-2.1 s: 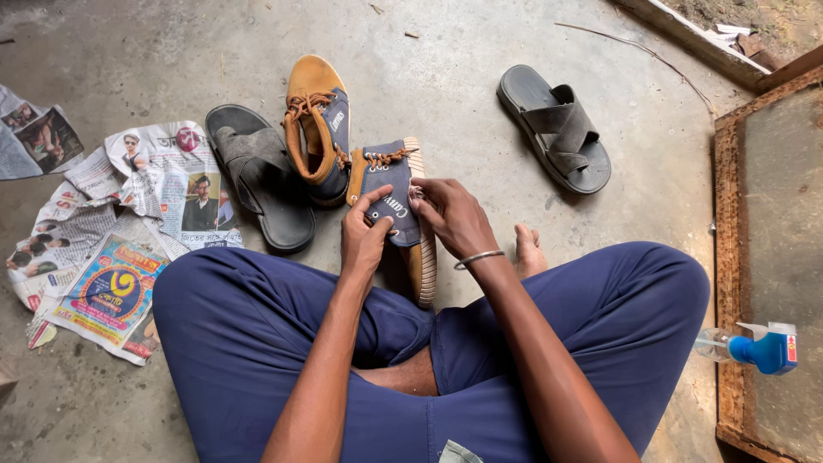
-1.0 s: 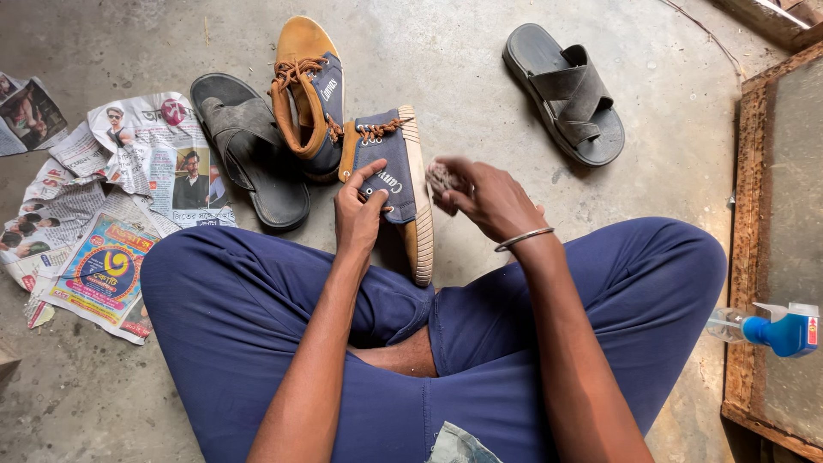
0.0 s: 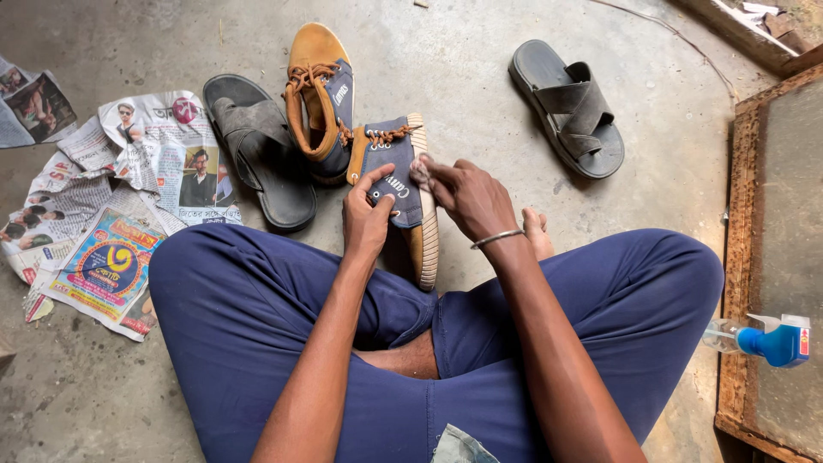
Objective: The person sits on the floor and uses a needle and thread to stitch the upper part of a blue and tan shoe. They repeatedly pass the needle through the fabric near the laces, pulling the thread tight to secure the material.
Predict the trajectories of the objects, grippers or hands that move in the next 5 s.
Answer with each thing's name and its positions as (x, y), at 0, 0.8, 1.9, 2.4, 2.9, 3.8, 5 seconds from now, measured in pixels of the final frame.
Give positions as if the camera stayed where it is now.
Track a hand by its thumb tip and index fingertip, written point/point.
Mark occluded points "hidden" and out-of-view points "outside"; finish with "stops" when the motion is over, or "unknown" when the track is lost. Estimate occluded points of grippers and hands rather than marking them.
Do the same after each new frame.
small pink rag: (419, 174) (423, 192) (426, 200) (422, 170) (428, 186) (419, 181) (437, 197)
right hand: (428, 180)/(429, 169) (430, 200)/(423, 184) (426, 215)/(430, 199) (424, 180)/(427, 158) (427, 198)/(428, 187) (419, 183)/(416, 172) (444, 225)/(432, 196)

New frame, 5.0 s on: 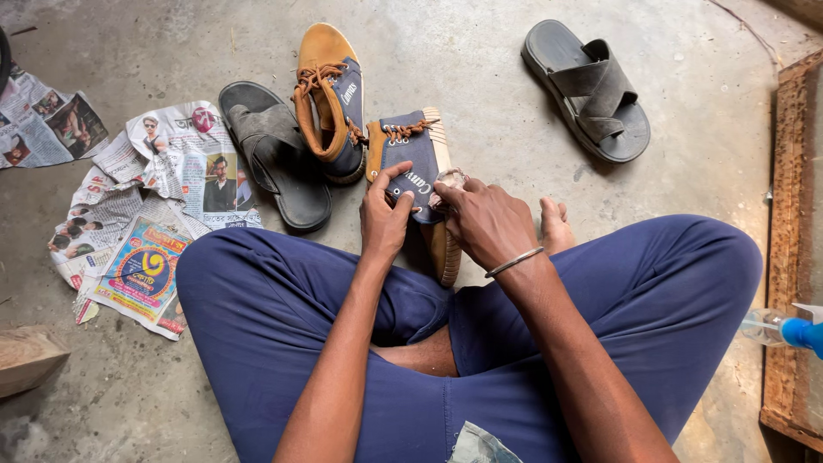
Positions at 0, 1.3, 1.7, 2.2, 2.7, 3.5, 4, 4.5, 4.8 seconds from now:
small pink rag: (445, 188) (443, 192) (431, 188) (440, 198) (432, 203) (428, 212) (430, 206) stops
right hand: (453, 217)/(440, 187) (451, 220)/(449, 192) (434, 196)/(435, 151) (446, 203)/(449, 186) (444, 207)/(434, 167) (440, 224)/(435, 172) (445, 206)/(439, 164) (436, 204)/(438, 160) (439, 208)/(443, 190)

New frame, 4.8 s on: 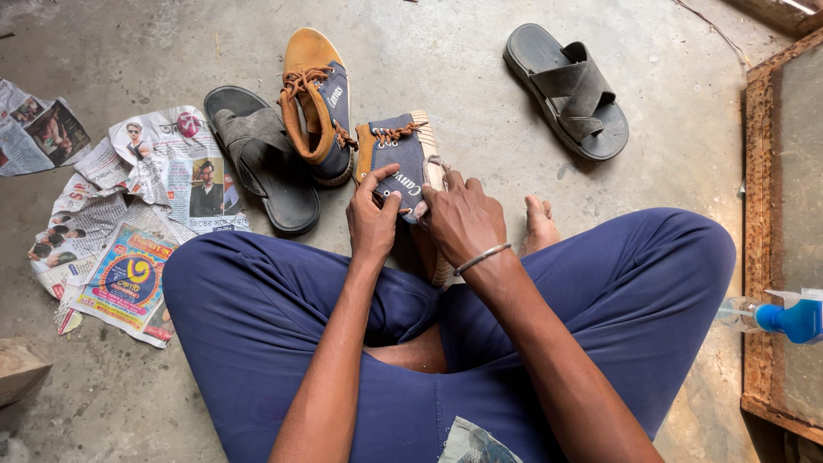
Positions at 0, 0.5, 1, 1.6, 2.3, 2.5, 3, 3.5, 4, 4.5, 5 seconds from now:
small pink rag: (420, 210) (415, 196) (417, 220) (408, 220) (419, 224) (439, 226) (412, 219) (429, 218) (471, 214) (457, 208) (453, 213)
left hand: (395, 193)/(395, 167) (394, 193)/(391, 167) (390, 196)/(391, 169) (390, 194)/(391, 170) (391, 194)/(389, 168) (387, 194)/(388, 170) (387, 198)/(388, 174) (402, 193)/(388, 169) (403, 196)/(379, 154) stops
right hand: (427, 211)/(431, 193) (423, 194)/(421, 154) (431, 225)/(427, 191) (415, 216)/(425, 182) (436, 198)/(432, 183) (476, 170)/(464, 168) (416, 208)/(421, 198) (429, 198)/(436, 187) (496, 174)/(508, 175) (446, 166)/(460, 162) (440, 201)/(443, 193)

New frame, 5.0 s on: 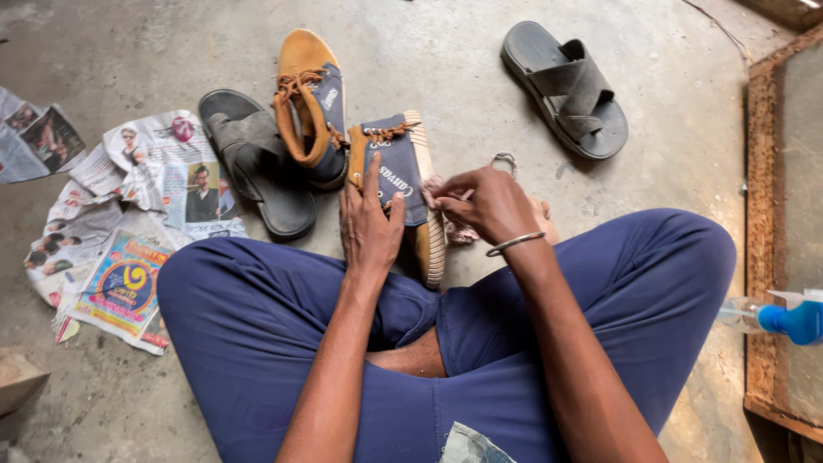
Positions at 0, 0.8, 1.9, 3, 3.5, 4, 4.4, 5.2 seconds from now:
small pink rag: (450, 215) (427, 150) (451, 214) (455, 212) (455, 215) (458, 220) (458, 227) (457, 215)
right hand: (438, 202)/(440, 194) (415, 192)/(424, 152) (431, 192)/(429, 174) (435, 179)/(452, 183) (438, 185)/(436, 171) (432, 181)/(432, 171) (433, 209)/(434, 199) (431, 176)/(439, 164)

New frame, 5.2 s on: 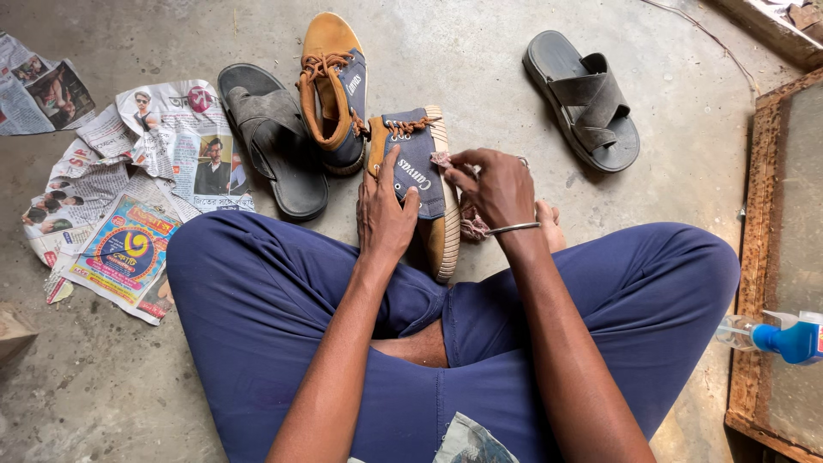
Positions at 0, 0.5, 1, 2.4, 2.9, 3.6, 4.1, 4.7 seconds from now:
small pink rag: (468, 213) (465, 212) (469, 226) (464, 221) (463, 206) (454, 169) (453, 167) (456, 177)
right hand: (447, 172)/(454, 161) (449, 171)/(452, 166) (439, 180)/(459, 181) (435, 171)/(448, 168) (437, 184)/(466, 153) (442, 168)/(457, 168) stops

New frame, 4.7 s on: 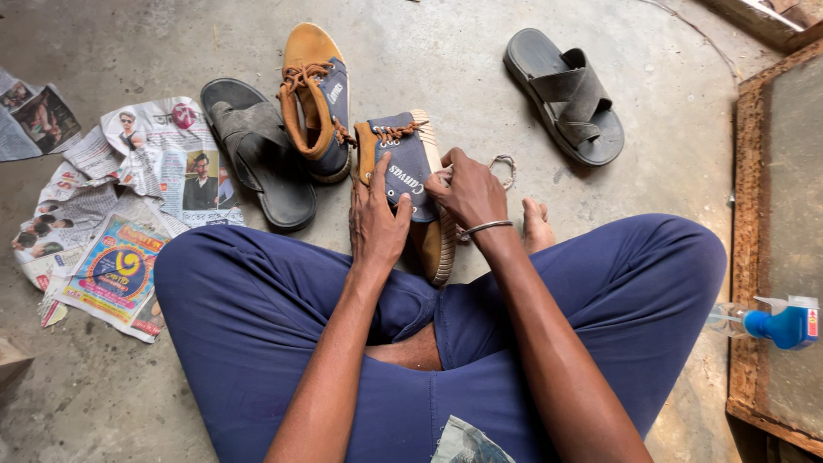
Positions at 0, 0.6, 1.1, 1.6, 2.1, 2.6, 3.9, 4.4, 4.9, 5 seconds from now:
small pink rag: (444, 177) (442, 165) (457, 208) (461, 219) (464, 215) (464, 224) (457, 219) (422, 170) (459, 225) (455, 222)
right hand: (431, 176)/(447, 164) (432, 157)/(442, 157) (434, 161)/(445, 151) (433, 181)/(443, 177) (448, 198)/(452, 185) (438, 212)/(446, 206) (424, 172)/(428, 164) (422, 171)/(421, 160) (426, 198)/(429, 191) (422, 174)/(423, 169)

